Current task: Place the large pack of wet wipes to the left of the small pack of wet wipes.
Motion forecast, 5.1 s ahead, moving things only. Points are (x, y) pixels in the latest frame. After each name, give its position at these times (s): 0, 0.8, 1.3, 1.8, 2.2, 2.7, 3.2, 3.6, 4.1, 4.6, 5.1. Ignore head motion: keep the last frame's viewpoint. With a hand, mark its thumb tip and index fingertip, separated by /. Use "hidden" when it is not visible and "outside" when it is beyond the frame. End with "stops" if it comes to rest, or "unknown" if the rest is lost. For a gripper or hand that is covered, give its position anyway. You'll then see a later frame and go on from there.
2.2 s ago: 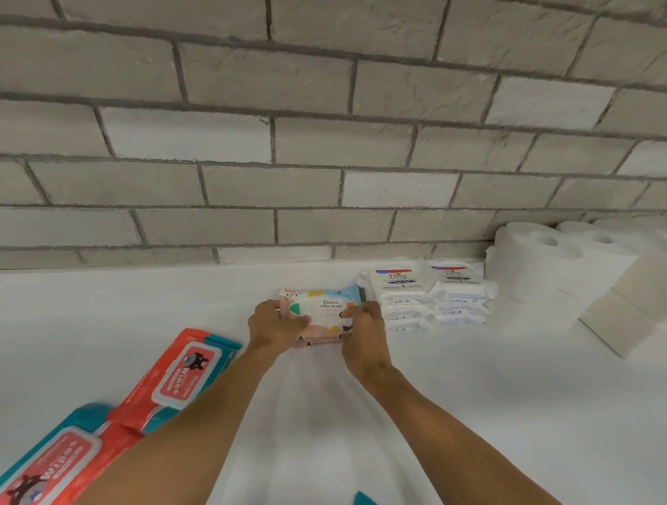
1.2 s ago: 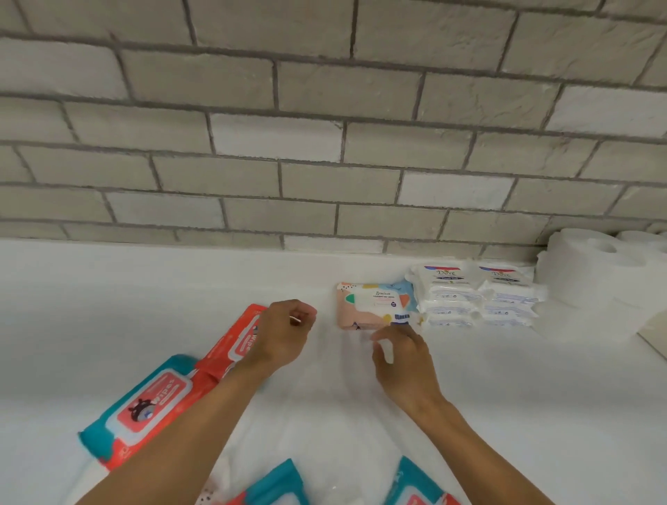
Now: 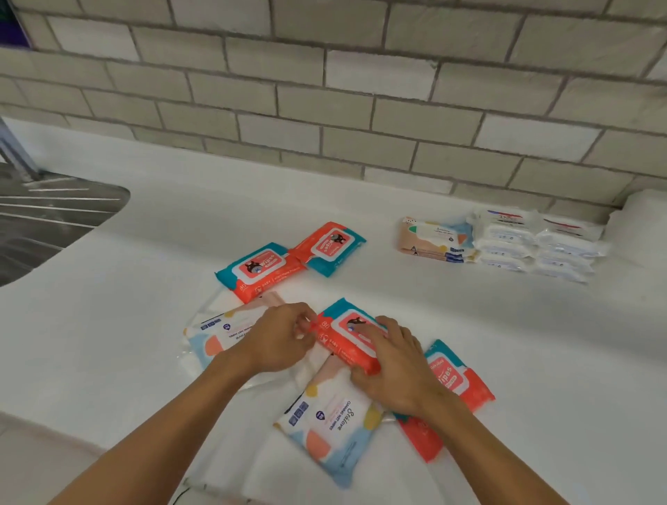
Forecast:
pastel patterned wet wipes pack: (333, 419) (331, 426) (336, 418) (314, 324) (296, 317) (270, 252) (249, 250) (241, 284) (256, 261) (299, 276) (315, 239)
pastel patterned wet wipes pack: (229, 331) (229, 331) (229, 331) (229, 331) (229, 331) (229, 331) (219, 325) (215, 331) (254, 319) (286, 327) (338, 264)
red and teal wet wipes pack: (349, 333) (368, 330) stops
left hand: (316, 333)/(319, 320) (360, 379)/(331, 331) (355, 408)/(342, 332) (313, 316)/(299, 286) (269, 275)/(278, 269) (267, 255)/(272, 245) (252, 250)/(253, 241) (245, 286)/(252, 278) (259, 261)/(266, 252) (299, 275)/(306, 269) (324, 237)/(332, 237)
right hand: (348, 365)/(354, 319) (351, 427)/(352, 393) (356, 402)/(364, 387) (327, 360)/(337, 341) (321, 319)/(324, 308) (313, 282)/(298, 287) (240, 318)/(287, 296) (239, 329)/(278, 309) (274, 315)/(306, 303) (315, 307)/(319, 306) (353, 278)/(362, 276)

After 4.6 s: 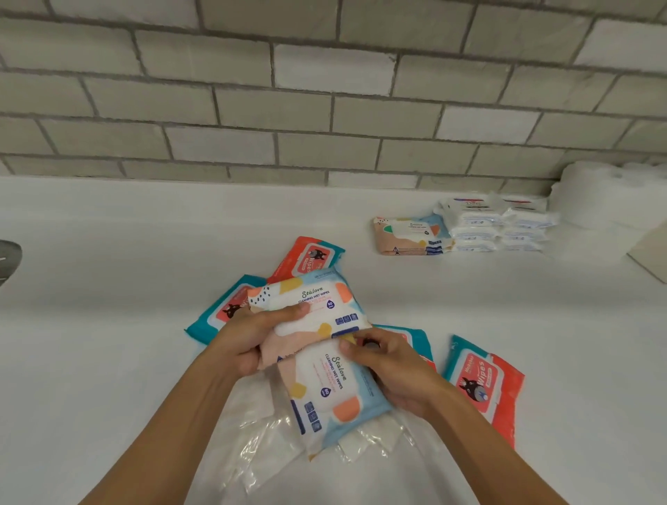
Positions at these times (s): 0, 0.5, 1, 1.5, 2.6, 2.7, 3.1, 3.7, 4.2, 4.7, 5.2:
pastel patterned wet wipes pack: (307, 312) (316, 266) (334, 223) (361, 207) (409, 211) (415, 214) stops
pastel patterned wet wipes pack: (331, 387) (380, 301) (422, 236) (422, 209) (424, 230) (424, 230) (424, 230) (424, 230) (424, 230) (424, 230) hidden
red and teal wet wipes pack: (411, 343) (411, 343) (411, 343) (411, 343) (411, 343) (411, 343) (411, 343) (411, 343) (411, 343) (411, 343) (389, 354)
left hand: (310, 312)/(308, 301) (327, 262)/(332, 259) (346, 212)/(339, 212) (378, 198)/(368, 200) (422, 204)/(410, 204) (426, 208)/(413, 209) (417, 222)/(380, 197) (412, 242)/(405, 216) (409, 238)/(389, 211) (386, 281)/(378, 266) (355, 321)/(337, 303)
right hand: (339, 346)/(337, 341) (382, 304)/(377, 296) (425, 244)/(427, 234) (414, 214)/(423, 208) (427, 240)/(435, 212) (427, 250)/(430, 223) (430, 257)/(432, 230) (463, 222)/(468, 205) (465, 233)/(463, 224) (436, 308)/(427, 298) (397, 330)/(406, 307)

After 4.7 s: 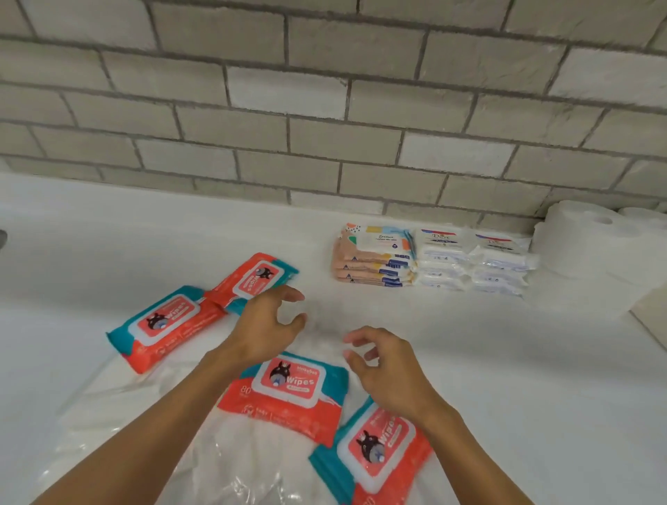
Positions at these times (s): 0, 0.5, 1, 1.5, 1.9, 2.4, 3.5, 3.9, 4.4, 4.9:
red and teal wet wipes pack: (287, 393) (291, 392) (293, 393) (237, 373) (195, 348) (170, 346) (169, 326) (186, 295) (209, 299) (232, 274)
red and teal wet wipes pack: (253, 282) (253, 282) (253, 282) (253, 282) (252, 283) (253, 282) (275, 263) (298, 259) (291, 256) (300, 256)
left hand: (306, 311)/(304, 294) (267, 349)/(258, 328) (262, 363)/(257, 337) (221, 349)/(218, 329) (166, 314)/(167, 306) (139, 313)/(145, 305) (146, 295)/(152, 286) (157, 273)/(179, 268) (197, 269)/(200, 264) (224, 248)/(223, 246)
right hand: (345, 348)/(341, 336) (300, 367)/(324, 342) (290, 372)/(321, 355) (230, 345)/(257, 316) (254, 282)/(269, 294) (270, 285)/(283, 271) (277, 256)/(282, 259) (308, 258)/(317, 257) (296, 272)/(302, 259) (288, 272)/(288, 251)

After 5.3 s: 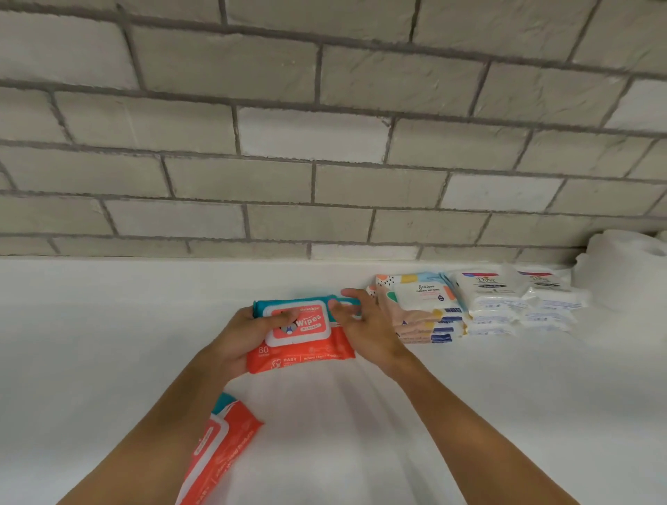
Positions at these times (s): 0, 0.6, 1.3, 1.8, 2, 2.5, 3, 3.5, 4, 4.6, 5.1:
red and teal wet wipes pack: (302, 332) (326, 307) (329, 311) (331, 315) (330, 315) (332, 313) (332, 325) stops
red and teal wet wipes pack: (328, 327) (326, 341) stops
red and teal wet wipes pack: outside outside outside outside outside outside outside outside outside (399, 481) (336, 458)
red and teal wet wipes pack: (219, 446) (219, 446) (219, 446) (219, 446) (219, 446) (219, 446) (219, 446) (219, 446) (219, 446) (219, 446) outside
left hand: (298, 312)/(293, 313) (314, 302)/(293, 286) (315, 299)/(291, 293) (297, 307)/(280, 303) (319, 305)/(288, 285) (340, 328)/(312, 293) (404, 358)/(390, 332) outside outside/(487, 499) (380, 456)/(351, 416) (207, 433)/(187, 418)
right hand: (333, 301)/(339, 291) (327, 310)/(335, 288) (334, 331)/(338, 305) (379, 340)/(379, 298) (394, 342)/(391, 302) (394, 329)/(392, 292) (459, 372)/(454, 351) outside outside (445, 504)/(441, 461) (356, 466)/(361, 435)

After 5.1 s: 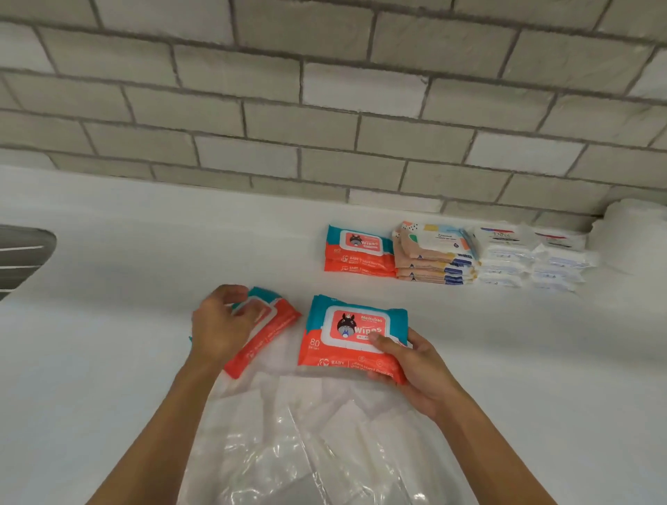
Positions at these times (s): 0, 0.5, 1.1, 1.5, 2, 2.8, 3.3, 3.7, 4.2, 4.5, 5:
red and teal wet wipes pack: (354, 336) (348, 328) (366, 272) (362, 238) (354, 240) (352, 216) (352, 216) (352, 216) hidden hidden hidden
red and teal wet wipes pack: (253, 327) (253, 330) (268, 284) (292, 247) (284, 261) (336, 265) (354, 242) (366, 226) (360, 232) stops
left hand: (263, 304)/(248, 295) (268, 333)/(237, 322) (266, 269)/(252, 259) (290, 231)/(282, 222) (285, 242)/(277, 243) (342, 243)/(334, 238) (337, 227)/(331, 231) (349, 226)/(336, 215) (350, 226)/(330, 223) (344, 225)/(329, 220) (337, 242)/(336, 235)
right hand: (370, 334)/(375, 323) (360, 325)/(368, 313) (378, 267)/(386, 259) (364, 228)/(378, 226) (374, 235)/(385, 229) (347, 234)/(356, 231) (366, 227)/(377, 222) (381, 215)/(398, 216) (375, 226)/(387, 219) (370, 230)/(376, 223) (375, 244)/(375, 241)

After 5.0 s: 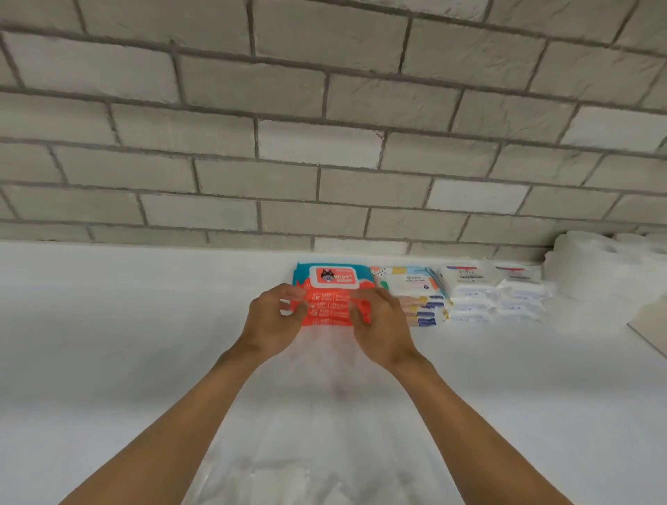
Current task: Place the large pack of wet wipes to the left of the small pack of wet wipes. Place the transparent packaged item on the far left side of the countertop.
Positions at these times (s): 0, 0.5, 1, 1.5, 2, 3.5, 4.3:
clear plastic packet of white items: hidden outside outside outside (302, 488) (207, 306) (213, 310)
clear plastic packet of white items: hidden outside outside outside outside (206, 280) (211, 285)
left hand: (307, 302)/(305, 294) (352, 435)/(360, 435) outside outside (294, 477)/(300, 462) (207, 303)/(201, 301) (220, 319)/(221, 309)
right hand: (347, 302)/(347, 297) (408, 430)/(403, 416) outside/(435, 497) outside outside/(440, 466) (261, 311)/(266, 283) (251, 317)/(256, 299)

